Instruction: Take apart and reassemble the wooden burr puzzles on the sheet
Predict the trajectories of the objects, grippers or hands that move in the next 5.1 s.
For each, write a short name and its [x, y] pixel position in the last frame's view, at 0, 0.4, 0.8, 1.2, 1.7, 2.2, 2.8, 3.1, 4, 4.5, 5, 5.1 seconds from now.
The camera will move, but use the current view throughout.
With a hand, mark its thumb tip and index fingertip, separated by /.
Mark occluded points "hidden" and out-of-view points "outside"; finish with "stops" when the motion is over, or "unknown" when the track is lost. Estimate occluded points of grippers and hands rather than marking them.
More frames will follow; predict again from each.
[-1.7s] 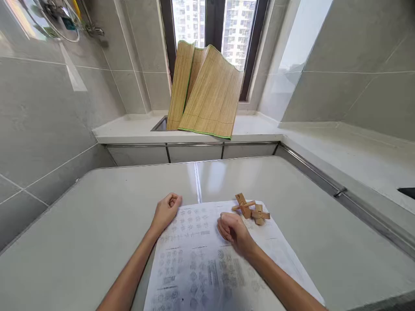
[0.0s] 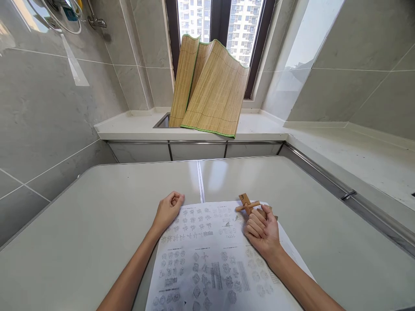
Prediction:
small light notched wooden block: hidden hidden [273, 221] [250, 227] [235, 248] [212, 229] [213, 230] [213, 233] [217, 237] [216, 237] [201, 219] [192, 209]
small light notched wooden block: hidden hidden [271, 215] [254, 224] [241, 248] [216, 228] [213, 224] [215, 226] [222, 233] [223, 236] [222, 227] [222, 225]
small light notched wooden block: hidden hidden [277, 217] [246, 224] [229, 250] [208, 232] [209, 230] [207, 230] [211, 234] [211, 236] [216, 227] [216, 226]
left hand: [185, 196]/[181, 205] [185, 196]/[181, 205] [185, 197]/[181, 206] [198, 208]/[195, 216] [242, 277]/[234, 226] [215, 238]/[215, 214] [223, 244]/[216, 217] [222, 244]/[214, 218] [229, 258]/[220, 220] [227, 257]/[220, 221] [211, 231]/[200, 204] [201, 218]/[190, 199]
right hand: [260, 205]/[267, 226] [260, 206]/[267, 226] [251, 212]/[258, 235] [229, 229]/[241, 248] [221, 252]/[235, 257] [225, 221]/[230, 233] [221, 228]/[219, 229] [221, 229]/[220, 232] [224, 228]/[229, 242] [224, 230]/[229, 242] [227, 221]/[234, 234] [228, 219]/[234, 233]

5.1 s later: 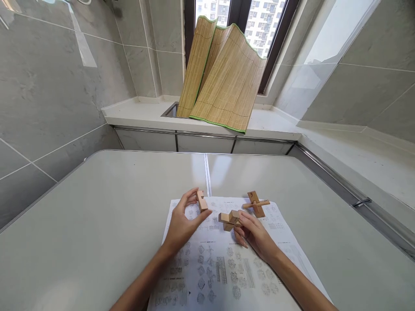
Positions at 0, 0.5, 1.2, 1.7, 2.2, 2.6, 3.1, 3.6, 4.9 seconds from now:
small light notched wooden block: [202, 200] [186, 201] [183, 203] [180, 205] stops
small light notched wooden block: [231, 219] [233, 215] [233, 215] [229, 222] [221, 217] [208, 216] [211, 221] [211, 226] [183, 208]
small light notched wooden block: [226, 219] [228, 214] [228, 214] [224, 222] [221, 235] [227, 213] [224, 217] [217, 223] [189, 206]
left hand: [209, 210]/[198, 190] [193, 205]/[186, 190] [195, 211]/[196, 195] [225, 233]/[224, 226] [216, 225]/[217, 226] [208, 221]/[204, 227] [215, 231]/[211, 223] [222, 237]/[221, 215] [193, 212]/[190, 197]
right hand: [238, 214]/[242, 229] [240, 211]/[245, 227] [240, 211]/[244, 227] [235, 217]/[239, 231] [230, 229]/[231, 241] [232, 215]/[232, 216] [225, 225]/[231, 224] [223, 232]/[221, 228] [228, 228]/[225, 230]

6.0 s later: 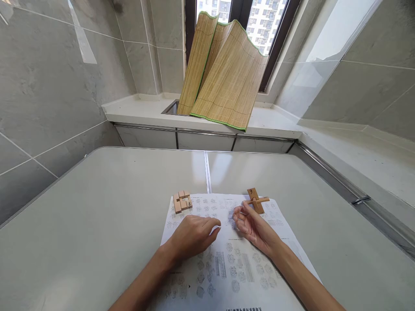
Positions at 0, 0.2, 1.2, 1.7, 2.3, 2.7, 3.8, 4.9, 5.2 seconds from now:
flat brown wooden slat with C-shaped cutout: [255, 201] [253, 195] [235, 210] [225, 237] [219, 228] [217, 227] [215, 223] stops
flat brown wooden slat with oval slot: [255, 199] [254, 196] [242, 207] [236, 238] [229, 224] [228, 223] [225, 222] stops
flat brown wooden slat with C-shaped cutout: [260, 200] [261, 200] [231, 212] [228, 251] [226, 236] [226, 232] [221, 229] [222, 235] [222, 237]
left hand: [215, 227]/[217, 229] [213, 226]/[214, 231] [221, 228]/[211, 223] [234, 298]/[238, 220] [237, 264]/[230, 211] [235, 257]/[226, 208] [225, 238]/[223, 205] [231, 253]/[224, 214] [232, 253]/[222, 218]
right hand: [242, 201]/[236, 212] [250, 198]/[243, 207] [238, 220]/[253, 241] [241, 257]/[262, 267] [235, 226]/[247, 247] [233, 220]/[237, 241] [235, 219]/[228, 210] [228, 225]/[225, 227] [227, 224]/[224, 226]

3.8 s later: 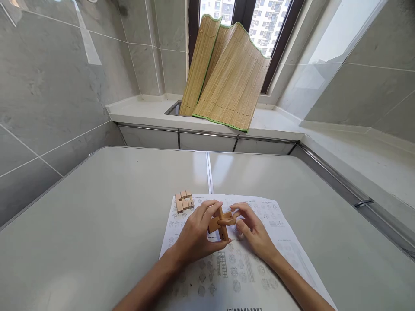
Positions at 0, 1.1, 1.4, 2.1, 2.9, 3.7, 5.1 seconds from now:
flat brown wooden slat with C-shaped cutout: [217, 223] [215, 227] [214, 226] [215, 223] [218, 220] [235, 202] [221, 212]
flat brown wooden slat with oval slot: [227, 222] [227, 224] [226, 222] [226, 219] [222, 214] [221, 217] [219, 213]
flat brown wooden slat with C-shaped cutout: [223, 229] [224, 235] [224, 236] [225, 235] [224, 230] [224, 228] [213, 214]
left hand: [226, 238]/[225, 205] [232, 253]/[226, 214] [233, 253]/[223, 218] [235, 253]/[221, 205] [232, 245]/[218, 201] [232, 241]/[218, 204] [213, 206]/[218, 202]
right hand: [237, 218]/[230, 210] [229, 225]/[226, 227] [228, 224]/[226, 226] [231, 219]/[230, 216] [228, 223]/[223, 215] [241, 208]/[240, 199] [230, 218]/[229, 213]

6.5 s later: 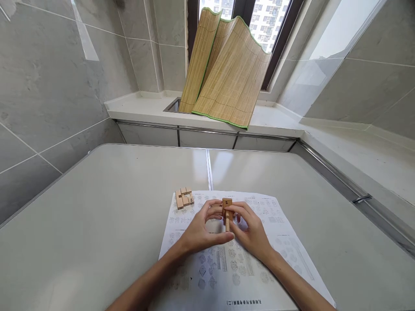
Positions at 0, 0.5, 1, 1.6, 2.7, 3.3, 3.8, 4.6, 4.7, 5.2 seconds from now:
flat brown wooden slat with C-shaped cutout: [220, 207] [220, 207] [220, 207] [220, 207] [221, 214] hidden hidden [191, 226] stops
flat brown wooden slat with oval slot: [227, 206] [231, 204] [231, 200] [238, 197] [227, 209] hidden hidden [200, 219] stops
flat brown wooden slat with C-shaped cutout: [228, 224] [222, 224] [221, 215] [220, 221] [216, 220] [217, 231] [180, 217] [181, 229] stops
left hand: [233, 237]/[225, 204] [225, 229]/[217, 239] [217, 220]/[211, 233] [220, 214]/[211, 236] [211, 213]/[204, 209] [224, 235]/[226, 219] [208, 233]/[216, 223] [221, 240]/[225, 246] [225, 248]/[228, 254] [226, 250]/[231, 255]
right hand: [231, 219]/[225, 210] [233, 217]/[229, 211] [235, 213]/[231, 203] [243, 204]/[242, 193] [235, 209]/[232, 213] [227, 223]/[220, 224] [230, 218]/[226, 222] stops

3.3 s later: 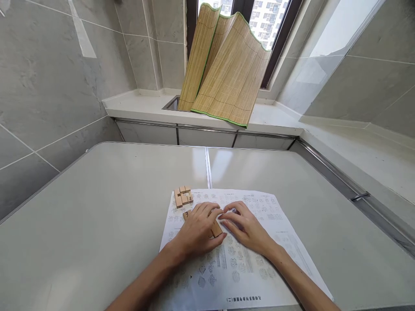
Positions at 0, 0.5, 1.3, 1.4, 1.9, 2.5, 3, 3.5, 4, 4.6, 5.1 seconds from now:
flat brown wooden slat with C-shaped cutout: [216, 229] [179, 215] [180, 227] stops
left hand: [223, 233]/[225, 217] [207, 231]/[215, 221] [220, 238]/[224, 244] [224, 246]/[227, 252] [225, 248]/[229, 252] [225, 250]/[231, 256] [172, 186]/[173, 187] [168, 181]/[169, 181] [170, 176]/[170, 174] [171, 179]/[173, 180] [168, 183]/[170, 185]
right hand: [226, 221]/[219, 222] [229, 216]/[225, 220] [229, 215]/[225, 220] [229, 215]/[225, 220] [229, 216]/[226, 220] [229, 216]/[226, 220] [230, 214]/[226, 218] [231, 212]/[227, 218] [230, 209]/[227, 214] stops

